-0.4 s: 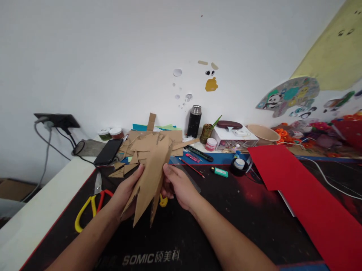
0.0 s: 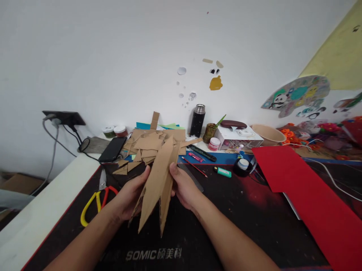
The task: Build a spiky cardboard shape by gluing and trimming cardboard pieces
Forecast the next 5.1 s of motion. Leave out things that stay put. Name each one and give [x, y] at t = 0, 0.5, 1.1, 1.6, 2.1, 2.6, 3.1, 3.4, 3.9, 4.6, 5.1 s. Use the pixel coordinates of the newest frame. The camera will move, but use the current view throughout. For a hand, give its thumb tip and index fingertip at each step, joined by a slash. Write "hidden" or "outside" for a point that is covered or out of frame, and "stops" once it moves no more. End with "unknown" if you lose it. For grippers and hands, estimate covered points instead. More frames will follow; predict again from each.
spiky cardboard shape: [158, 182] [169, 182] [174, 180] [175, 179] [174, 176] [140, 143] [150, 146] [152, 148] [161, 154] stops
left hand: [156, 168]/[170, 181] [163, 172]/[175, 180] [162, 186]/[175, 191] [165, 187]/[174, 195] [164, 186]/[169, 184] [148, 160]/[146, 163] [155, 166]/[156, 166] [155, 167]/[156, 162] [155, 173]/[158, 172] [155, 174]/[155, 176] [155, 175]/[156, 172]
right hand: [173, 162]/[158, 174] [177, 161]/[158, 171] [183, 157]/[165, 163] [183, 157]/[165, 164] [185, 154]/[160, 162] [174, 158]/[163, 167] [167, 163]/[159, 168] [175, 160]/[158, 165] [159, 170]/[157, 167] [158, 173]/[157, 168] [158, 174]/[156, 169]

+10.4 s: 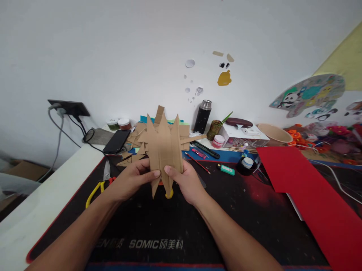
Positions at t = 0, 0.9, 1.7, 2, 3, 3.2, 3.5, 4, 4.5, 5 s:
left hand: [161, 173]/[167, 166] [161, 172]/[167, 165] [163, 167]/[166, 165] [161, 162]/[163, 165] [164, 170]/[168, 165] [164, 170]/[168, 165] [164, 171]/[168, 165] [165, 171]/[169, 166] [165, 172]/[168, 166] [165, 178]/[167, 170]

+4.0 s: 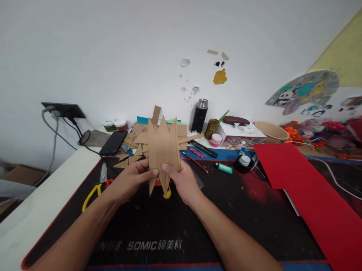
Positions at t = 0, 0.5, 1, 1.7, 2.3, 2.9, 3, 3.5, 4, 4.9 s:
spiky cardboard shape: [163, 151] [164, 153] [162, 155] [162, 155] [167, 153] [164, 153] [163, 153] [158, 156] [149, 165] [157, 184]
left hand: [161, 171]/[166, 166] [161, 172]/[165, 167] [161, 178]/[164, 170] [162, 181]/[166, 169] [138, 150]/[143, 150] [150, 159]/[151, 163] [150, 158]/[149, 163] [139, 148]/[138, 164] [142, 153]/[145, 155] [144, 160]/[150, 158]
right hand: [162, 164]/[162, 160] [163, 163]/[162, 159] [162, 164]/[162, 161] [161, 165]/[161, 161] [167, 159]/[165, 156] [163, 162]/[162, 158] [163, 162]/[161, 159] [157, 168]/[157, 162] [149, 178]/[147, 173] [161, 164]/[157, 165]

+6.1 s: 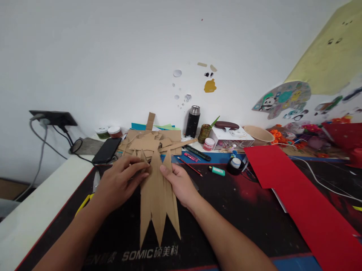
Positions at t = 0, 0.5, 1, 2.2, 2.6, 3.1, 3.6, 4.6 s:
spiky cardboard shape: [158, 193] [157, 193] [155, 184] [162, 164] [162, 164] [161, 165] [161, 164] [165, 162]
left hand: [144, 171]/[149, 167] [131, 158]/[129, 164] [150, 168]/[151, 173] [155, 179]/[156, 184] [158, 180]/[160, 183] [157, 182]/[160, 183] [157, 181]/[160, 182] [144, 160]/[147, 165]
right hand: [160, 165]/[154, 168] [160, 166]/[154, 169] [163, 162]/[157, 169] [164, 163]/[160, 162] [163, 164]/[160, 163] [162, 165]/[159, 163] [162, 165]/[159, 162] [167, 160]/[163, 159]

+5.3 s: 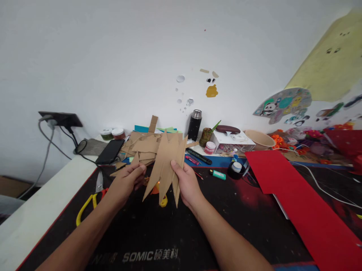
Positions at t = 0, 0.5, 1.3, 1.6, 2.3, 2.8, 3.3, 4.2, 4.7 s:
left hand: [151, 165]/[142, 177] [150, 167]/[150, 164] [162, 181]/[159, 186] [163, 186]/[162, 183] [160, 198]/[168, 170] [149, 165]/[147, 175] [168, 190]/[167, 177] [163, 186]/[166, 182] [161, 179]/[161, 186]

